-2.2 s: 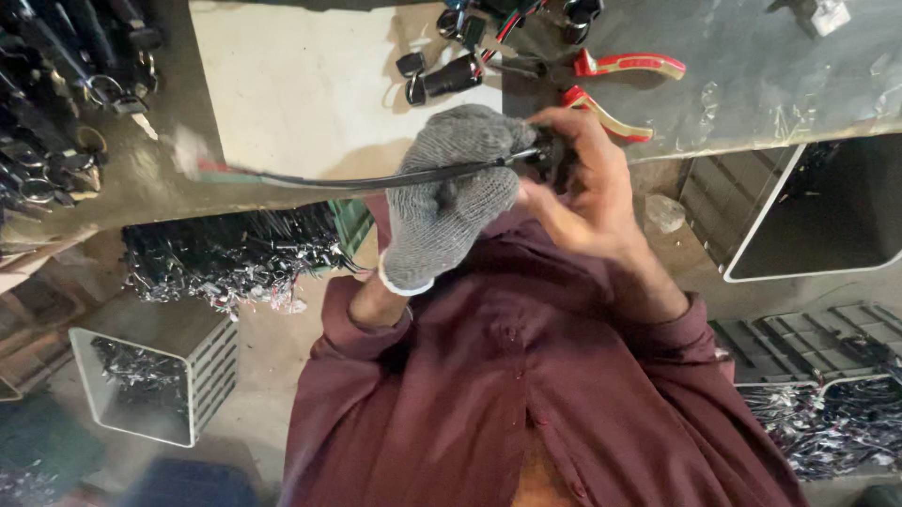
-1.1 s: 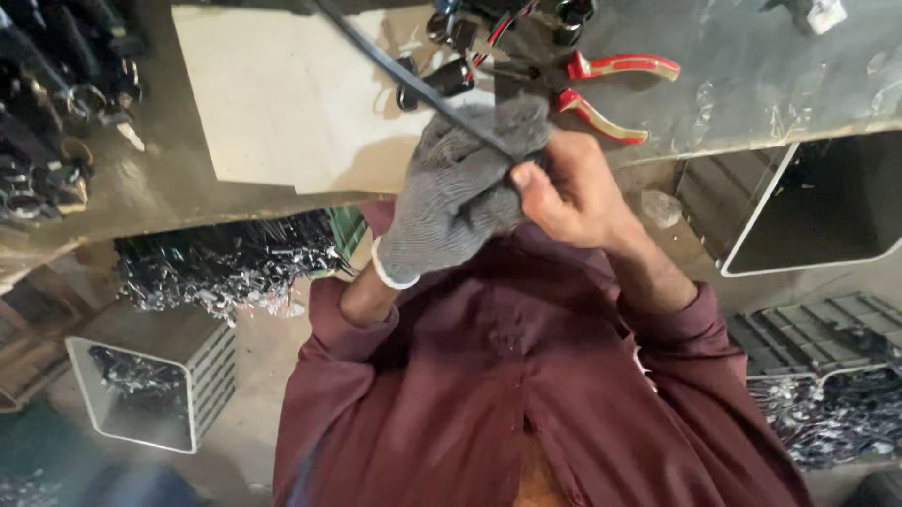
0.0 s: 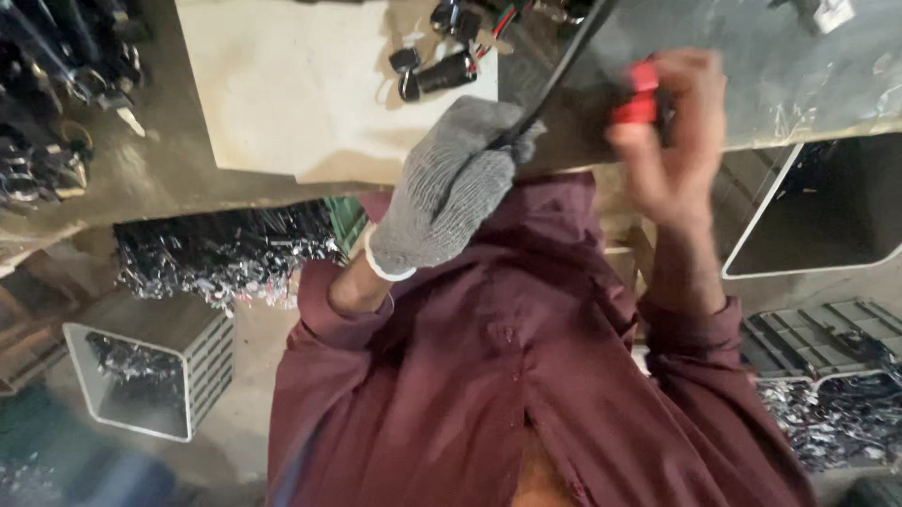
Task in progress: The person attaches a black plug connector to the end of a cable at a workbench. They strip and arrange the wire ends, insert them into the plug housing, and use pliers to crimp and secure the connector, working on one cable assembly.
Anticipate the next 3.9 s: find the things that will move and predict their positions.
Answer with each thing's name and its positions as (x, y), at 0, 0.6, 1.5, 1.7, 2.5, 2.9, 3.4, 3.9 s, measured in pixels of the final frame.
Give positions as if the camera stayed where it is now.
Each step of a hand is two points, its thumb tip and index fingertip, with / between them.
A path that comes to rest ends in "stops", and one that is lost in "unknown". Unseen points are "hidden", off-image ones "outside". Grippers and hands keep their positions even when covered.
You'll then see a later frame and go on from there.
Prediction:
red and yellow pliers: (637, 96) (558, 154) (556, 172) (550, 184) (550, 166) (595, 82) (626, 64) (626, 64)
black key switch with cable: (521, 124) (527, 171) (539, 147) (533, 157) (543, 146) hidden hidden hidden
black key switch with cable: (448, 70) (448, 70) (448, 70) (448, 70) (448, 70) (448, 70) (516, 156) (436, 285)
left hand: (499, 163)/(517, 135) (506, 202)/(516, 132) (490, 180)/(501, 134) (495, 177)/(506, 108) (507, 194)/(498, 120) (257, 91)/(36, 57) (479, 198)/(486, 170) (442, 243)/(449, 220)
right hand: (591, 128)/(635, 81) (505, 139)/(563, 125) (543, 171)/(567, 149) (517, 183)/(557, 162) (531, 155)/(554, 144) (543, 133)/(624, 42) (581, 118)/(604, 69) (472, 319)/(456, 290)

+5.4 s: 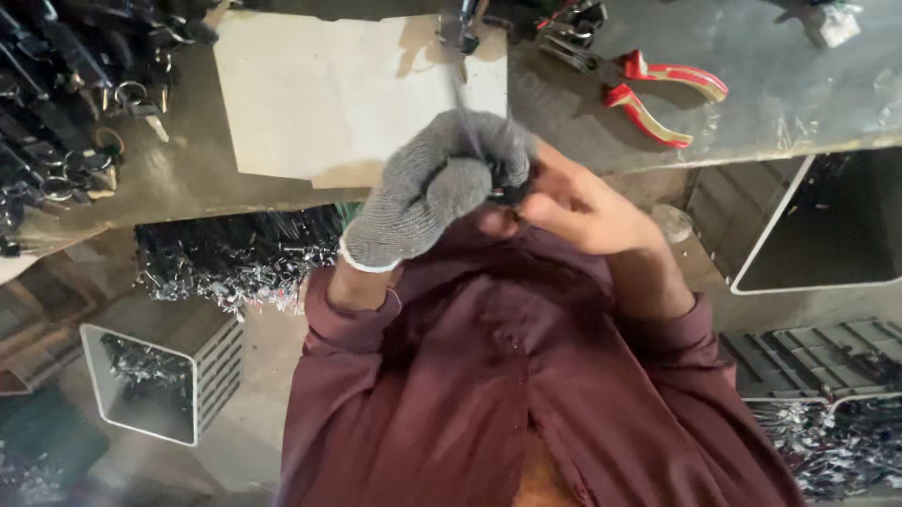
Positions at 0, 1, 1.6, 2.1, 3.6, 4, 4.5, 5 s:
red and yellow pliers: (627, 80) (627, 80) (627, 80) (627, 80) (557, 178) (567, 180) (547, 185) (567, 200)
black key switch with cable: (493, 172) (528, 147) (504, 228) (525, 128) (518, 175) (533, 160) (535, 164) (540, 222)
left hand: (494, 181)/(509, 157) (517, 170)/(486, 98) (520, 260)/(534, 222) (523, 160)/(530, 104) (531, 216)/(497, 129) (506, 188)/(504, 138) (517, 222)/(503, 138) (528, 266)/(542, 182)
right hand: (525, 190)/(500, 170) (537, 158)/(535, 132) (545, 253)/(523, 241) (534, 171)/(576, 109) (533, 173)/(549, 146) (560, 177)/(579, 159) (505, 160)/(546, 151) (488, 171)/(539, 163)

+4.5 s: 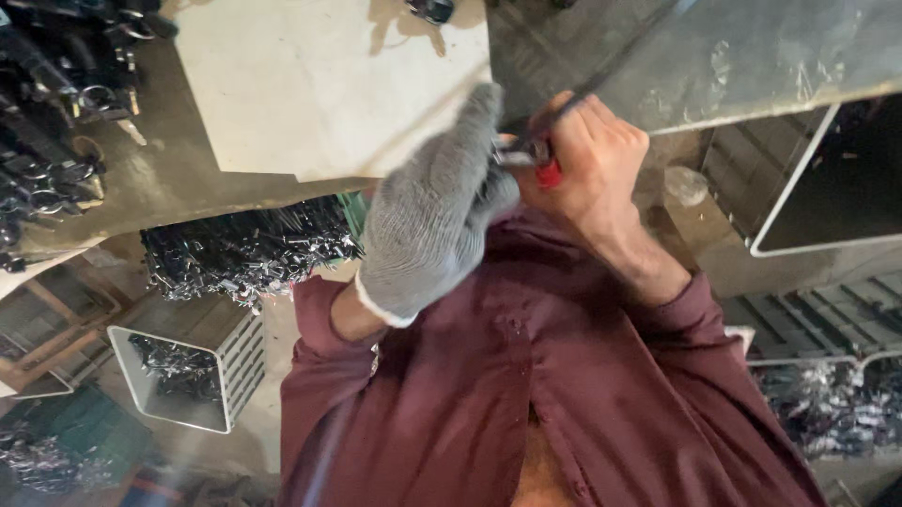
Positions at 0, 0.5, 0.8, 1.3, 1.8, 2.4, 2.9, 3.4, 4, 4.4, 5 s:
red and yellow pliers: (544, 161) (567, 175) (551, 164) (563, 113) (581, 37) stops
black key switch with cable: (524, 141) (534, 204) (522, 139) hidden hidden hidden hidden hidden hidden hidden hidden
black key switch with cable: hidden hidden hidden hidden (342, 18) (425, 217) (556, 120) (514, 72) (733, 152) hidden hidden
black key switch with cable: hidden hidden hidden hidden hidden outside outside outside outside outside (482, 165)
left hand: (511, 204)/(487, 115) (525, 250)/(533, 161) (510, 190)/(479, 101) (214, 71)/(65, 34) (396, 79)/(401, 70) (399, 152)/(410, 131) (522, 161)/(537, 128) (507, 132)/(514, 111) (525, 112)/(519, 31) (556, 0)/outside (492, 159)/(502, 133)
right hand: (497, 137)/(540, 124) (479, 151)/(532, 138) (520, 159)/(536, 128) unknown

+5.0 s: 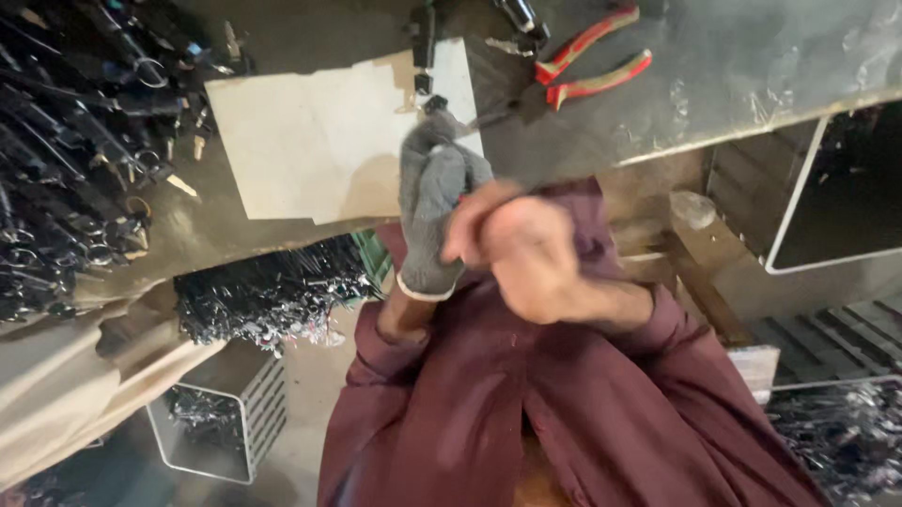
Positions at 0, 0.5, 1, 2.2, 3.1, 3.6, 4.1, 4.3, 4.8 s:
black key switch with cable: (472, 197) (458, 175) (641, 259) (457, 205) (581, 197) (581, 209) (454, 153) (469, 176) (458, 164)
left hand: (483, 192)/(492, 169) (447, 187)/(458, 158) (612, 281)/(631, 248) (496, 216)/(460, 191) (548, 201)/(556, 151) (572, 242)/(579, 205) (441, 164)/(424, 141) (464, 185)/(440, 161) (466, 178)/(434, 156)
right hand: (506, 221)/(484, 232) (470, 204)/(483, 171) (841, 228)/(737, 209) (514, 210)/(502, 153) (682, 121)/(613, 126) (761, 94)/(760, 92) (496, 184)/(510, 150) (497, 198)/(520, 143) (509, 170)/(511, 134)

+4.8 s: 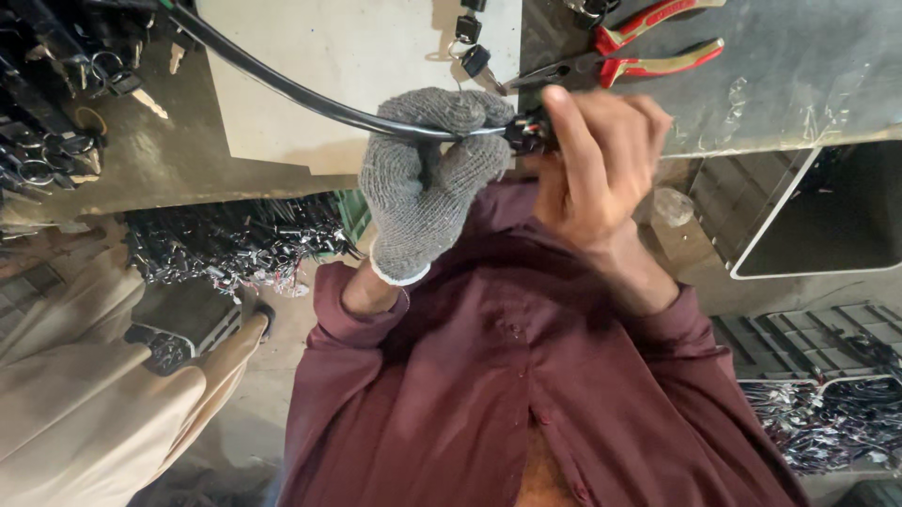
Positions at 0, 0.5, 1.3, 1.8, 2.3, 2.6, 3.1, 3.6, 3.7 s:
red and yellow pliers: (612, 55) (612, 55) (612, 55) (612, 55) (612, 55) (622, 77) (574, 165) (564, 166) (563, 166)
black key switch with cable: (493, 132) (499, 150) (531, 140) (494, 219) (483, 97) (521, 124) (542, 192) (523, 168) (525, 171)
left hand: (499, 150)/(469, 120) (523, 164)/(484, 127) (534, 194)/(525, 160) (519, 244)/(533, 204) (498, 134)/(506, 89) (501, 150)/(522, 123) (519, 214)/(527, 139) (539, 208)/(499, 116) (539, 207)/(498, 119)
right hand: (540, 147)/(557, 108) (527, 169)/(533, 124) (541, 178)/(533, 177) (525, 232)/(497, 213) (526, 165)/(589, 65) (601, 126)/(655, 64) (526, 160)/(573, 132) (550, 163)/(556, 136) (550, 165)/(557, 140)

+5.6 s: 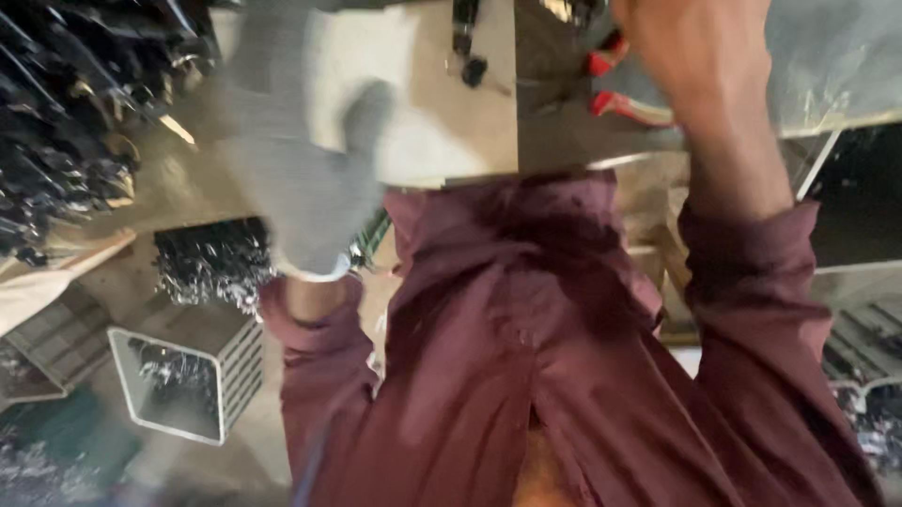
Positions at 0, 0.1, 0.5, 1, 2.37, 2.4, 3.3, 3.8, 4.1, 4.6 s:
black key switch with cable: (465, 14) (496, 38) (600, 117) (457, 199) (476, 141) (474, 139) (524, 119) (518, 175) (515, 131) (505, 108)
left hand: (358, 95)/(265, 44) (436, 112)/(385, 52) (520, 180)/(531, 161) (323, 165)/(395, 177) (492, 151)/(461, 104) (493, 154)/(465, 108) (532, 169)/(507, 107) (531, 229)/(540, 176) (534, 172)/(537, 150) (494, 137)/(507, 113)

